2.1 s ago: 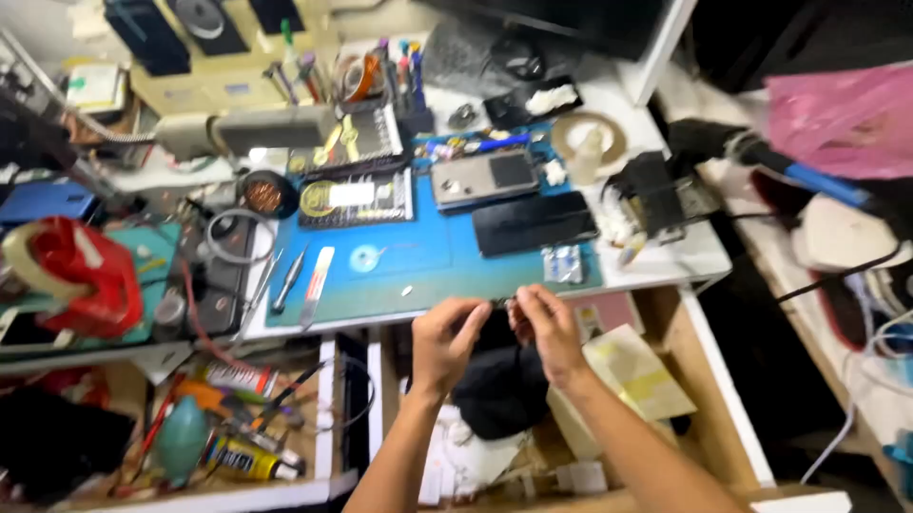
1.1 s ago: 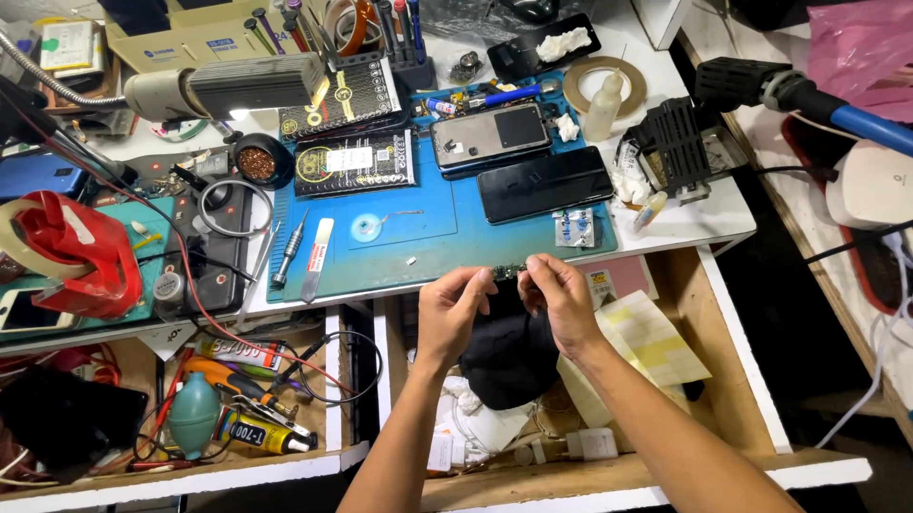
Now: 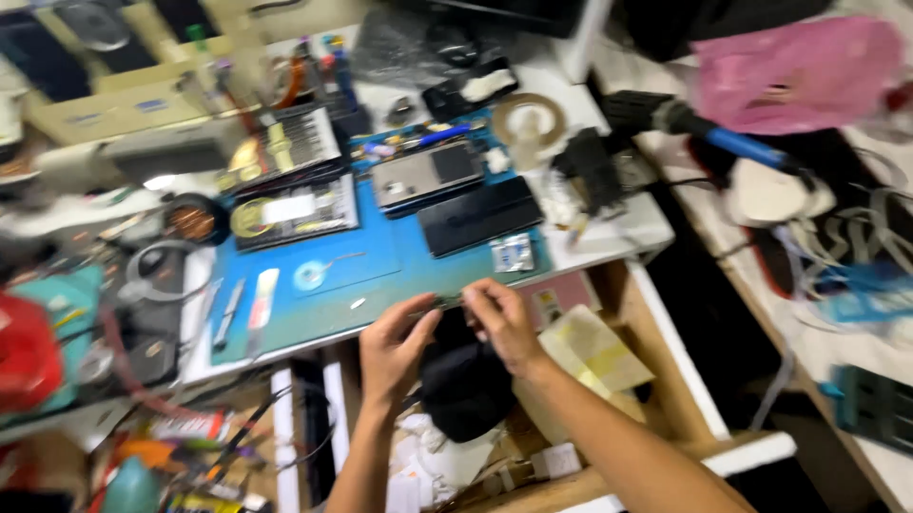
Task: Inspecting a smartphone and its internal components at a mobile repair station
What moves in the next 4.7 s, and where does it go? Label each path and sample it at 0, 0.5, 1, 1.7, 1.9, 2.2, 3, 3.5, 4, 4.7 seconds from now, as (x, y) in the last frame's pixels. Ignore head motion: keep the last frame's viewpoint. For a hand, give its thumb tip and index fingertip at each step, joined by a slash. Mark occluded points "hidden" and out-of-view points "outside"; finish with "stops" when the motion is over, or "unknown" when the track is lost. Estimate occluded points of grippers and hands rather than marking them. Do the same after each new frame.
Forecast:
small circuit board: (449, 301) (410, 279) (422, 287) (422, 287) (422, 287) (422, 287) (422, 287) (429, 290) (363, 264) (358, 268)
tiny white component: (357, 304) hidden hidden hidden hidden hidden (383, 268) stops
left hand: (440, 315)/(434, 295) (407, 293)/(401, 277) (385, 302)/(382, 275) (400, 295)/(401, 288) (423, 286)/(426, 280) (424, 289)/(426, 284) (381, 269)/(374, 260) (422, 307)/(413, 295) (355, 277)/(349, 271) (330, 255)/(326, 242)
right hand: (469, 292)/(462, 303) (479, 279)/(465, 277) (476, 291)/(467, 276) (478, 288)/(469, 273) (477, 289)/(469, 274) (478, 289)/(468, 275) (479, 289)/(470, 273) stops

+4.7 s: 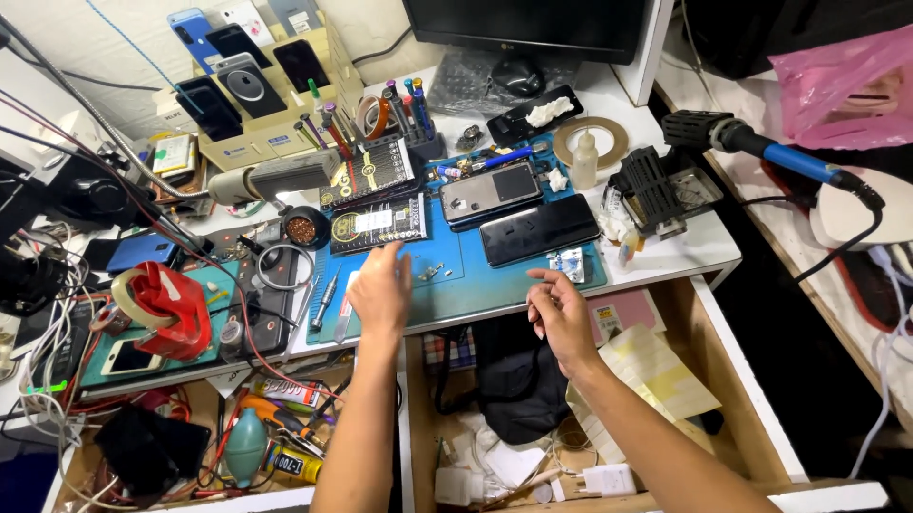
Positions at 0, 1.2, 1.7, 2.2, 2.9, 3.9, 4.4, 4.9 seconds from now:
yellowish sticker label sheet: (655, 378) (655, 378) (655, 378) (655, 378) (655, 378) (614, 391) (563, 373) (577, 372)
left hand: (404, 257)/(401, 246) (590, 423)/(601, 411) (578, 421)/(592, 398) (507, 348)/(509, 321) (580, 378)/(560, 355) (569, 379)/(568, 367) (538, 334)/(542, 335) (527, 335)/(537, 322)

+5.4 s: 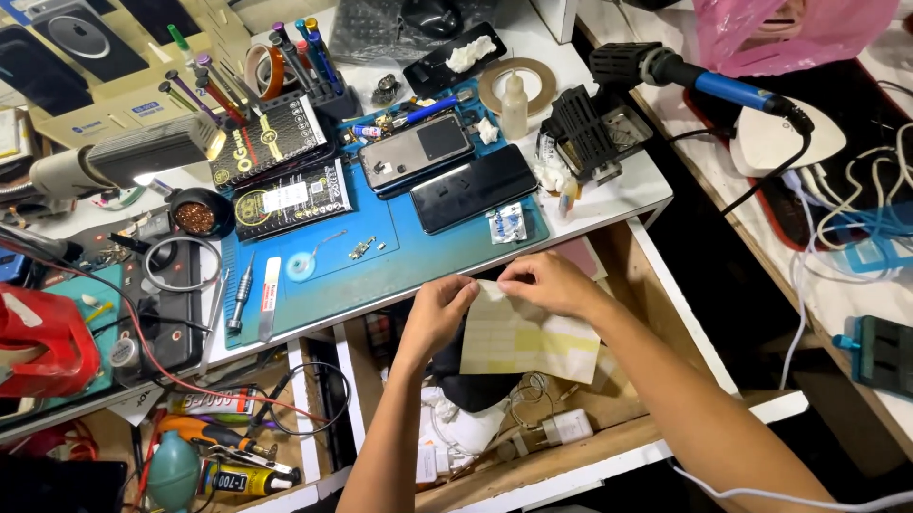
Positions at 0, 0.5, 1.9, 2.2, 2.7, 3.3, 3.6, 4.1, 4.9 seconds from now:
yellowish sticker label sheet: (528, 335) (543, 335) (543, 348) stops
left hand: (474, 288)/(480, 288) (495, 307)/(490, 284) (501, 308)/(486, 292) (498, 309)/(486, 288) (485, 310)/(485, 286) (498, 313)/(488, 289) (497, 313)/(491, 288) (488, 315)/(492, 284) (487, 308)/(491, 280)
right hand: (504, 288)/(501, 289) (512, 284)/(505, 283) (515, 308)/(494, 285) stops

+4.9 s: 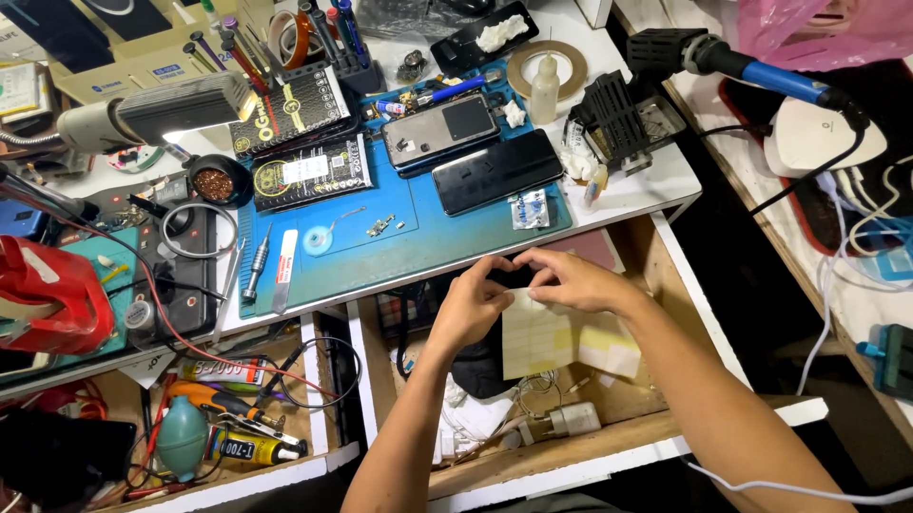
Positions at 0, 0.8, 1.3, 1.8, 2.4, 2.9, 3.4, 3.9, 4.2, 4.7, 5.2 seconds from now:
small circuit board: (381, 225) (381, 225) (381, 225) (381, 225) (401, 230) (408, 230) hidden hidden hidden (531, 160) (525, 160)
left hand: (507, 297)/(512, 268) (507, 297)/(516, 267) (485, 286)/(492, 277) (374, 238)/(371, 230) (390, 247)/(386, 236) (410, 239)/(406, 226) (410, 234)/(407, 224) (426, 212)/(425, 203) (524, 172)/(528, 168) (527, 145)/(532, 139) (536, 165)/(538, 160)
right hand: (538, 298)/(514, 270) (542, 299)/(512, 268) (528, 282)/(513, 275) (521, 272)/(509, 269) stops

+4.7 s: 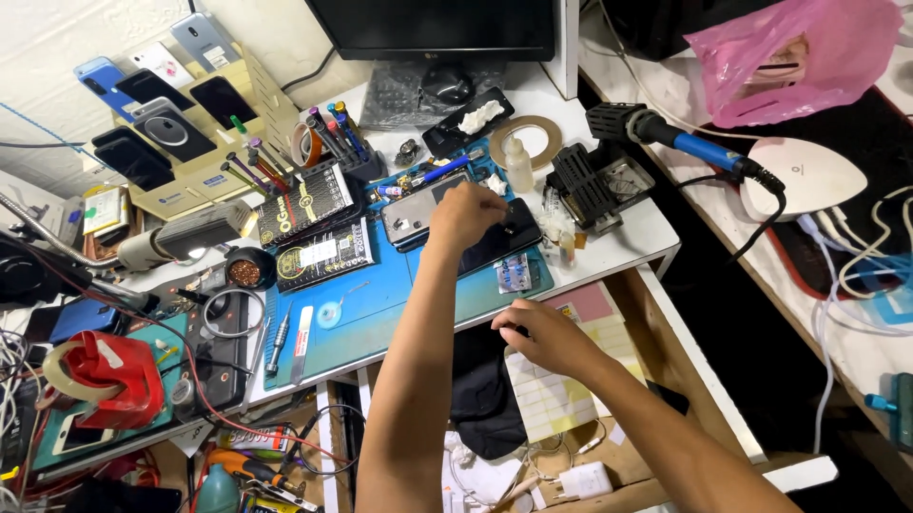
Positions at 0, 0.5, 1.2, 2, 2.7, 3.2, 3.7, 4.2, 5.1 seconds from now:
left hand: (499, 215)/(505, 209) (507, 233)/(509, 228) (385, 288)/(374, 272) (112, 464)/(95, 471) (117, 402)/outside (132, 430)/(42, 444) (185, 441)/(156, 427) (133, 484)/outside (151, 494)/outside

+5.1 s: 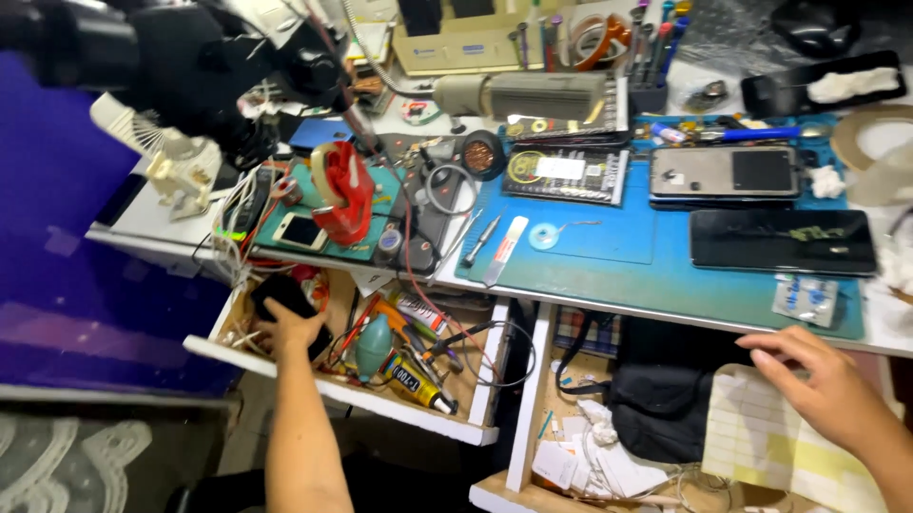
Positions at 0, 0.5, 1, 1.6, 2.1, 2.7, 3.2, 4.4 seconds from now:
blue smartphone with white sticker: hidden hidden hidden (787, 330) (714, 353) (826, 321) (808, 326) (796, 327)
black phone screen panel: (290, 306) hidden hidden (350, 338) stops
right hand: (760, 359)/(739, 348) (766, 359)/(749, 346) (754, 353)/(733, 342) (835, 326)/(765, 313) (888, 339)/(721, 333) (837, 336)/(812, 300) (809, 344)/(794, 303) (804, 337)/(779, 308)

